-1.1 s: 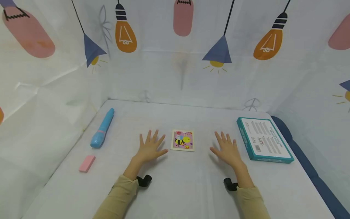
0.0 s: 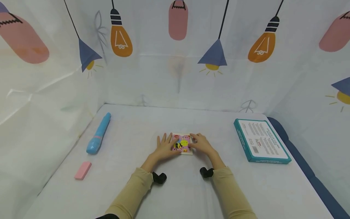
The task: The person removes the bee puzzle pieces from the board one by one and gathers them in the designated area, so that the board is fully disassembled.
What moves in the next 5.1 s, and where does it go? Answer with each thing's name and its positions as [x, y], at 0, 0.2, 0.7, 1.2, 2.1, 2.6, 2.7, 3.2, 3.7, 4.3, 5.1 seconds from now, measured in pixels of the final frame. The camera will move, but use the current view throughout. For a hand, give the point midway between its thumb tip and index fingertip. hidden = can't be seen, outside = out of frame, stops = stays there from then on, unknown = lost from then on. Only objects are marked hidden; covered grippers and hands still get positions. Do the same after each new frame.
pink puzzle corner piece with yellow tab: [188, 137] [188, 138] [188, 138] [187, 138] [188, 137] [189, 136] [189, 136] [195, 133] [209, 135] [221, 138] [225, 140]
right hand: [190, 140] [190, 141] [189, 141] [189, 141] [189, 141] [188, 139] [188, 137] [195, 135] [211, 135] [226, 138] [230, 141]

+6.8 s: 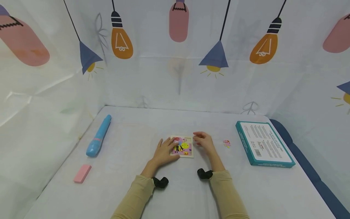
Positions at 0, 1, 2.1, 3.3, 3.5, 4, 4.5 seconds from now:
pink puzzle edge piece: [182, 141] [183, 141] [196, 137] [216, 142] stops
right hand: [195, 136] [185, 142] [199, 138] [222, 143] [224, 143] [225, 143] [219, 139]

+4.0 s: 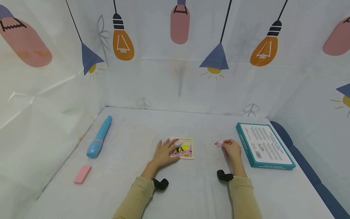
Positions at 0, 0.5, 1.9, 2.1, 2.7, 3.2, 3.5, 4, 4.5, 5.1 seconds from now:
pink puzzle corner piece with red mark: [177, 141] [177, 141] [177, 141] [177, 141] [178, 141] [178, 141] [177, 140] [191, 136] [206, 141] [212, 142]
right hand: [225, 144] [219, 140] [179, 143] [179, 144] [179, 142] [177, 143] [178, 142] [191, 135] [208, 141] [216, 141]

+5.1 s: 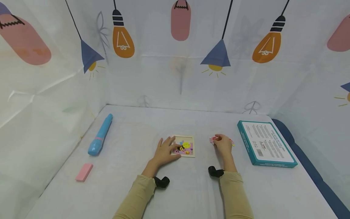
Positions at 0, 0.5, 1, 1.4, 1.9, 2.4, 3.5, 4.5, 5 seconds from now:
yellow bee face puzzle piece: [189, 146] [189, 146] [189, 146] [189, 146] [188, 145] [199, 141] [232, 149] stops
right hand: [217, 139] [214, 138] [198, 141] [192, 147] [192, 146] [202, 140] [238, 150] [225, 137] [205, 138]

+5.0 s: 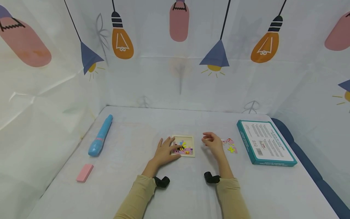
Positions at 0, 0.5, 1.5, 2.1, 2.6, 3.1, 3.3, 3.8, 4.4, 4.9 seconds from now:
striped bee body puzzle piece: [183, 146] [183, 146] [183, 143] [201, 141] [218, 149] [224, 150] stops
right hand: [204, 138] [187, 144] [183, 143] [203, 140] [221, 149] [228, 151] [227, 149] [206, 139] [185, 140] [180, 145]

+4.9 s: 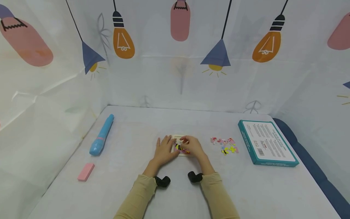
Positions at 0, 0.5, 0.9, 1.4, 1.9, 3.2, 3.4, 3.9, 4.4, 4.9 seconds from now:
bee tail puzzle piece: [178, 146] [179, 146] [178, 144] [194, 140] [211, 146] [215, 148] [215, 149] [215, 149] [215, 149] hidden
pink puzzle corner piece with orange mark: [188, 152] [188, 152] [188, 152] [188, 152] [188, 152] [188, 152] [188, 152] [190, 151] [190, 150] [206, 146]
left hand: [178, 147] [175, 145] [175, 145] [175, 146] [175, 145] [181, 150] [183, 153] [182, 158] unknown
right hand: [181, 144] [179, 146] [180, 143] [196, 140] [214, 147] [200, 145] [194, 149] [191, 152] [191, 150] [208, 145]

